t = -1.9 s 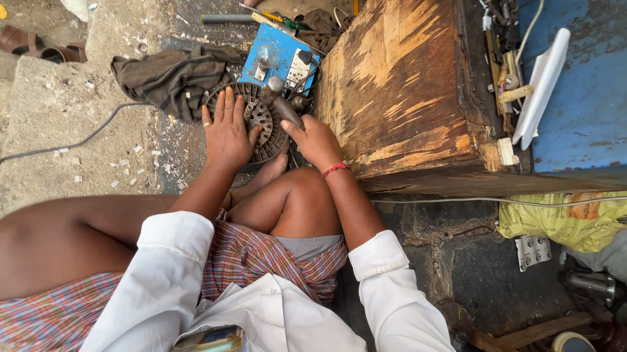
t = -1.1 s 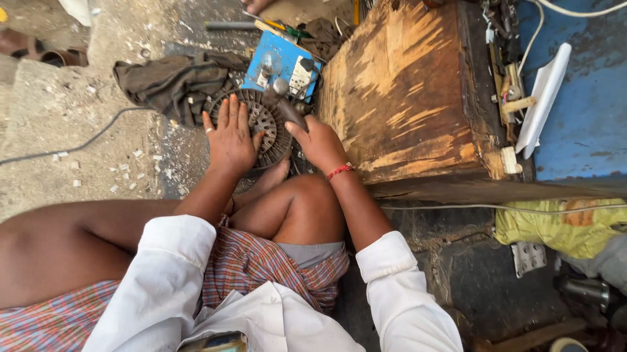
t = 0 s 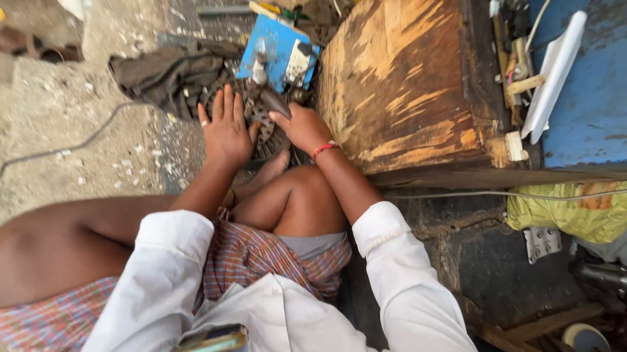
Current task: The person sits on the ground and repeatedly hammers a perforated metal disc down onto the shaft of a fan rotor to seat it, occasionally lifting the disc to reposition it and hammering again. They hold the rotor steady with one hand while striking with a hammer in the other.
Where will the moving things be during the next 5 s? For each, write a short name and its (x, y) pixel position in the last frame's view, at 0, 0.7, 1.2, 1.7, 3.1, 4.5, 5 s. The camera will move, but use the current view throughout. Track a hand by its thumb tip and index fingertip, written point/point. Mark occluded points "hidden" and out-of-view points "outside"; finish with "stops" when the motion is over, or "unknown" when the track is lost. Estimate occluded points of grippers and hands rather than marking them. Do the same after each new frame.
hammer with a brown handle: (272, 99) (270, 93) (271, 89) (300, 93) (252, 87) (259, 101) (259, 101)
perforated metal disc with shaft: (249, 116) (246, 121) (244, 117) (241, 117) (145, 128) (212, 150) (213, 154)
left hand: (258, 125)/(234, 95) (255, 128)/(232, 98) (252, 125)/(231, 97) (244, 120)/(233, 112) (119, 126)/(139, 110) (173, 138)/(194, 142) (172, 142)/(187, 144)
right hand: (271, 113)/(289, 116) (272, 113)/(291, 114) (271, 104)/(288, 107) (305, 90)/(289, 105) (248, 106)/(267, 93) (248, 129)/(236, 129) (251, 129)/(240, 132)

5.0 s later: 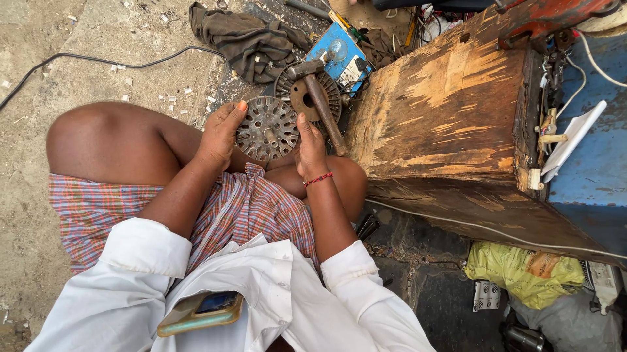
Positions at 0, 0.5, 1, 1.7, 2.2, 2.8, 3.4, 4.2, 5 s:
hammer with a brown handle: (317, 97) (317, 97) (317, 97) (317, 97) (317, 97) (317, 97) (317, 97) (307, 95) (354, 98)
perforated metal disc with shaft: (266, 128) (269, 133) (270, 133) (273, 143) (281, 136) (286, 133) (290, 129) (262, 106) (290, 110)
left hand: (241, 105)/(249, 112) (242, 105)/(251, 114) (240, 107)/(251, 115) (241, 110)/(261, 122) (254, 129)/(257, 134) (265, 135)/(266, 126) (267, 129)/(275, 131) (240, 99)/(243, 97) (288, 89)/(288, 85)
right hand: (306, 118)/(292, 118) (306, 113)/(293, 114) (302, 127)/(294, 126) (299, 122)/(290, 123) (312, 122)/(301, 120) (318, 124)/(308, 120) (321, 128)/(306, 119) (312, 119)/(321, 105) (340, 120)/(345, 108)

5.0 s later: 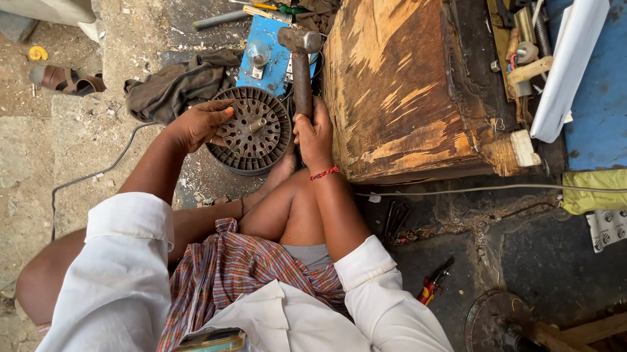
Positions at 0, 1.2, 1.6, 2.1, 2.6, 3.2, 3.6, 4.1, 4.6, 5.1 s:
hammer with a brown handle: (302, 83) (286, 85) (287, 90) (290, 111) (295, 95) (300, 87) (299, 92) (293, 102) (310, 104) (300, 112)
perforated metal disc with shaft: (249, 127) (244, 123) (248, 120) (255, 118) (258, 118) (257, 120) (257, 119) (257, 117) (252, 119) (234, 112)
left hand: (232, 110)/(237, 102) (246, 124)/(243, 123) (258, 133)/(240, 101) (269, 130)/(247, 99) (270, 130)/(248, 97) (267, 129)/(245, 96) (267, 129)/(246, 98) (267, 130)/(245, 99) (257, 127)/(245, 113) (231, 114)/(227, 109)
right hand: (299, 115)/(301, 98) (282, 113)/(288, 108) (289, 121)/(300, 118) (299, 139)/(320, 140) (297, 126)/(317, 126) (304, 114)/(319, 114) (300, 119)/(318, 118) (298, 121)/(317, 126) (312, 111)/(303, 125) (298, 116)/(294, 131)

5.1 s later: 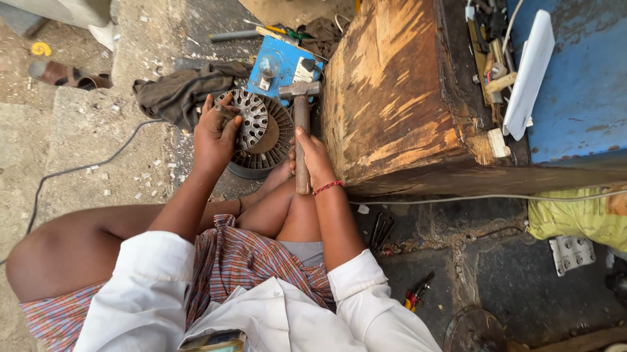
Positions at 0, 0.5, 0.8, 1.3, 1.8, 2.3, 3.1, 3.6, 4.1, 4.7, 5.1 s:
hammer with a brown handle: (301, 125) (274, 119) (274, 110) (294, 114) (311, 127) (323, 127) (311, 129) (298, 120) (304, 112) (298, 116) (302, 111)
perforated metal disc with shaft: (241, 119) (217, 143) (231, 157) (250, 158) (256, 143) (251, 126) (253, 134) (258, 130) stops
left hand: (239, 120)/(235, 116) (203, 137)/(220, 128) (213, 153)/(235, 140) (235, 153)/(257, 151) (240, 144)/(232, 135) (231, 116)/(234, 109) (251, 128)/(229, 108) (274, 161)/(247, 111) stops
right hand: (300, 129)/(293, 143) (261, 140)/(264, 137) (261, 137)/(264, 124) (275, 143)/(282, 133) (285, 141)/(294, 137) (298, 137)/(305, 135) (288, 145)/(295, 143) (300, 157)/(312, 154) (304, 148)/(321, 144) (301, 148)/(317, 145) (300, 143)/(316, 141)

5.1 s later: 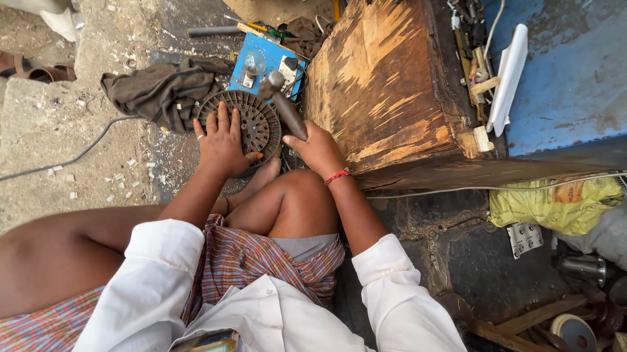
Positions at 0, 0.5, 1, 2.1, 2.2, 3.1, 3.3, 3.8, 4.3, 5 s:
hammer with a brown handle: (286, 110) (280, 120) (282, 109) (301, 127) (300, 132) (298, 134) (302, 132) (290, 133) stops
perforated metal disc with shaft: (244, 127) (243, 128) (242, 128) (240, 128) (240, 128) (239, 125) (225, 115) (207, 134) (220, 150) (217, 154)
left hand: (258, 159)/(232, 110) (258, 157)/(232, 108) (258, 156)/(232, 108) (243, 131)/(238, 119) (241, 130)/(237, 121) (241, 125)/(234, 120) (222, 116)/(215, 110) (197, 136)/(214, 122) (207, 150)/(231, 138) (202, 152)/(232, 141)
right hand: (285, 142)/(300, 139) (283, 146)/(300, 144) (284, 142)/(299, 141) (291, 142)/(293, 148) (290, 144)/(292, 150) (288, 145)/(291, 151) (291, 143)/(294, 149) (282, 145)/(286, 148) stops

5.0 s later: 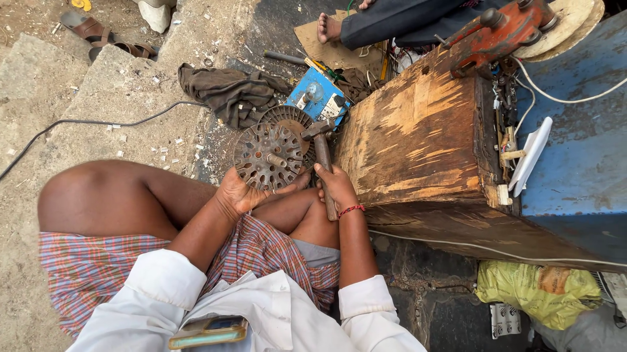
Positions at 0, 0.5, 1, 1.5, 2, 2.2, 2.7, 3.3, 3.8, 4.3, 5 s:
hammer with a brown handle: (323, 158) (286, 154) (254, 167) (259, 171) (302, 144) (306, 137) (320, 146) (340, 149) (334, 137) (344, 116) (320, 130)
perforated metal disc with shaft: (268, 157) (232, 118) (217, 120) (227, 124) (242, 130) (256, 137) (264, 155) (270, 162) (280, 153) (295, 120) (280, 137)
left hand: (258, 152)/(283, 150) (224, 118)/(245, 107) (210, 122)/(228, 109) (220, 125)/(235, 116) (235, 136)/(247, 127) (250, 141)/(257, 132) (256, 169)/(246, 114) (255, 171)/(258, 156) (275, 147)/(269, 128) (303, 109)/(285, 93) (285, 130)/(269, 113)
right hand: (316, 165)/(318, 173) (283, 173)/(297, 168) (266, 184)/(278, 172) (274, 190)/(286, 176) (286, 165)/(289, 159) (285, 159)/(291, 152) (298, 165)/(307, 158) (313, 180)/(325, 158) (308, 163)/(319, 148) (323, 128)/(330, 125) (302, 140)/(309, 137)

